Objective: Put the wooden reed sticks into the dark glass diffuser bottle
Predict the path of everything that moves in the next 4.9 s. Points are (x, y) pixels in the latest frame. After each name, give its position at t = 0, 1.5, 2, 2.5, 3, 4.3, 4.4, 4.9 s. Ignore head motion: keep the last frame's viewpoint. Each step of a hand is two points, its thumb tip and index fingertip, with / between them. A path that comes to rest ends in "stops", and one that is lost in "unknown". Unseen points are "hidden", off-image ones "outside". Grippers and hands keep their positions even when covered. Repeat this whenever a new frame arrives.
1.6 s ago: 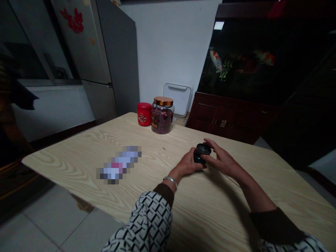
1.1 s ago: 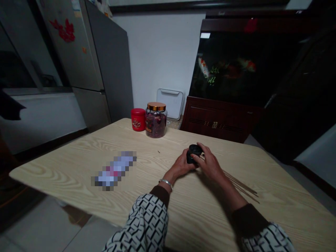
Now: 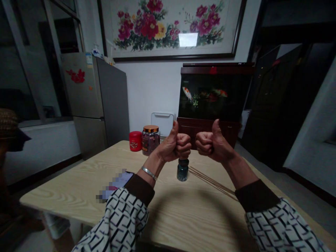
round dark bottle cap: (183, 161) (182, 159) (182, 159) (182, 159) (190, 153) (190, 190) stops
left hand: (176, 120)/(177, 143) (187, 173)/(183, 164) stops
right hand: (216, 118)/(210, 143) (183, 165)/(179, 158) (182, 166)/(174, 155) (179, 166)/(178, 153) (187, 156)/(191, 150) (210, 178)/(209, 180) (209, 176)/(208, 176) (209, 178)/(209, 180)

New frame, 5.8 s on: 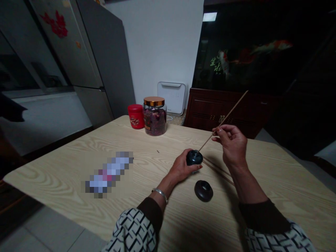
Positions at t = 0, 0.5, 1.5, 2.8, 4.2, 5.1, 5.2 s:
wooden reed stick: (223, 121) (206, 129) stops
wooden reed stick: hidden hidden (226, 174) (214, 130) stops
wooden reed stick: hidden hidden hidden hidden (236, 159) (210, 129) (209, 128)
right hand: (217, 128)/(220, 128) (218, 151)/(219, 153) (222, 169)/(221, 168) (210, 140)/(209, 141) (232, 148)/(232, 147) (208, 138)/(210, 140) (210, 150)/(211, 152)

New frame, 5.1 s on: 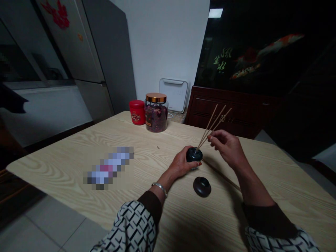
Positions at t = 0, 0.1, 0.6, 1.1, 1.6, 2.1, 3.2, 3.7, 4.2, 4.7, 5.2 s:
wooden reed stick: hidden hidden (225, 175) (233, 155) (245, 121) (210, 128) hidden hidden hidden hidden hidden
wooden reed stick: hidden hidden hidden hidden hidden hidden (225, 175) (252, 124) (219, 130) hidden hidden
wooden reed stick: hidden hidden hidden hidden hidden hidden hidden (230, 180) (230, 180) (227, 177) (227, 159)
right hand: (210, 136)/(211, 137) (211, 147)/(211, 149) (218, 170)/(215, 169) unknown

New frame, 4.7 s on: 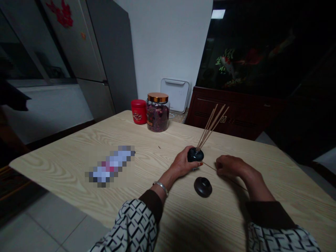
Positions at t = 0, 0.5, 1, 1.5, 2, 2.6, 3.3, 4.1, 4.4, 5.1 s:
dark glass diffuser bottle: (195, 157) (196, 157) (196, 158) (195, 157) (195, 157) (195, 154) (199, 145) stops
wooden reed stick: (228, 178) (229, 160) (250, 123) (216, 128) hidden hidden hidden hidden hidden hidden
bunch of wooden reed sticks: hidden hidden hidden hidden (209, 126) (212, 119) stops
left hand: (203, 165)/(197, 149) (203, 165)/(196, 149) (203, 165)/(197, 149) (203, 165)/(197, 149) (203, 165)/(197, 149) (201, 167)/(190, 144) (193, 159)/(193, 146) (209, 133)/(205, 87) (205, 151)/(203, 112) (189, 143)/(188, 132)
right hand: (222, 171)/(220, 170) (227, 157)/(227, 158) (250, 123)/(254, 124) (214, 133)/(217, 134) (204, 143)/(207, 143) (195, 156)/(196, 149) (210, 155)/(208, 149) outside (294, 153)/(275, 108) (215, 138)/(213, 132)

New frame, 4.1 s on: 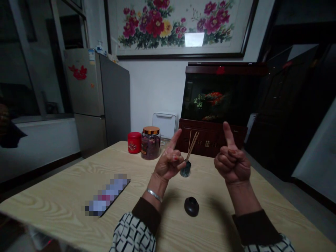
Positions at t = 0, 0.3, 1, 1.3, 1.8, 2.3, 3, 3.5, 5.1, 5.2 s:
dark glass diffuser bottle: (185, 169) (185, 169) (185, 169) (183, 168) (182, 179) stops
round dark bottle cap: (192, 206) (192, 206) (192, 206) (192, 206) (192, 206) (192, 206) (191, 166) (183, 167) stops
bunch of wooden reed sticks: (193, 145) (193, 145) (193, 145) (193, 145) (210, 142) (207, 187) (210, 194) stops
left hand: (180, 157)/(179, 132) (182, 168)/(181, 143) (176, 166)/(175, 158) (181, 177)/(176, 165) (189, 186)/(184, 173) stops
right hand: (228, 150)/(225, 125) (221, 163)/(215, 140) (194, 160)/(194, 156) (180, 166)/(183, 161) (197, 147)/(194, 153) (209, 191)/(209, 190) (187, 172)/(188, 160) (182, 169)/(186, 166) (188, 174)/(187, 159) (188, 173)/(188, 159)

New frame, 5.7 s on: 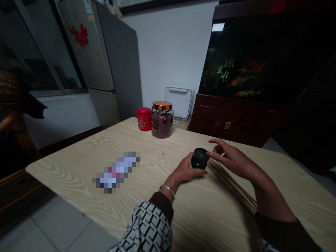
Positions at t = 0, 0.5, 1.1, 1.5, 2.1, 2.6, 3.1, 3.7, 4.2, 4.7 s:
dark glass diffuser bottle: (198, 163) (198, 164) (198, 164) (198, 164) (202, 177) (202, 177) (202, 177) (196, 165) stops
round dark bottle cap: (201, 153) (202, 155) (202, 154) (202, 154) (209, 162) (209, 162) (209, 162) (197, 156) (198, 154) (198, 153)
left hand: (207, 174)/(202, 156) (207, 174)/(202, 156) (207, 175)/(202, 157) (207, 174)/(202, 156) (211, 109)/(197, 139) (191, 118)/(192, 156) (198, 155)/(190, 149) (205, 171)/(199, 159) stops
right hand: (210, 154)/(208, 143) (205, 162)/(201, 143) (202, 160)/(198, 148) (200, 160)/(199, 149) (300, 119)/(277, 163) (334, 120)/(306, 178) (211, 149)/(213, 153) (201, 167)/(191, 145) (198, 163)/(195, 142) (197, 157)/(200, 148)

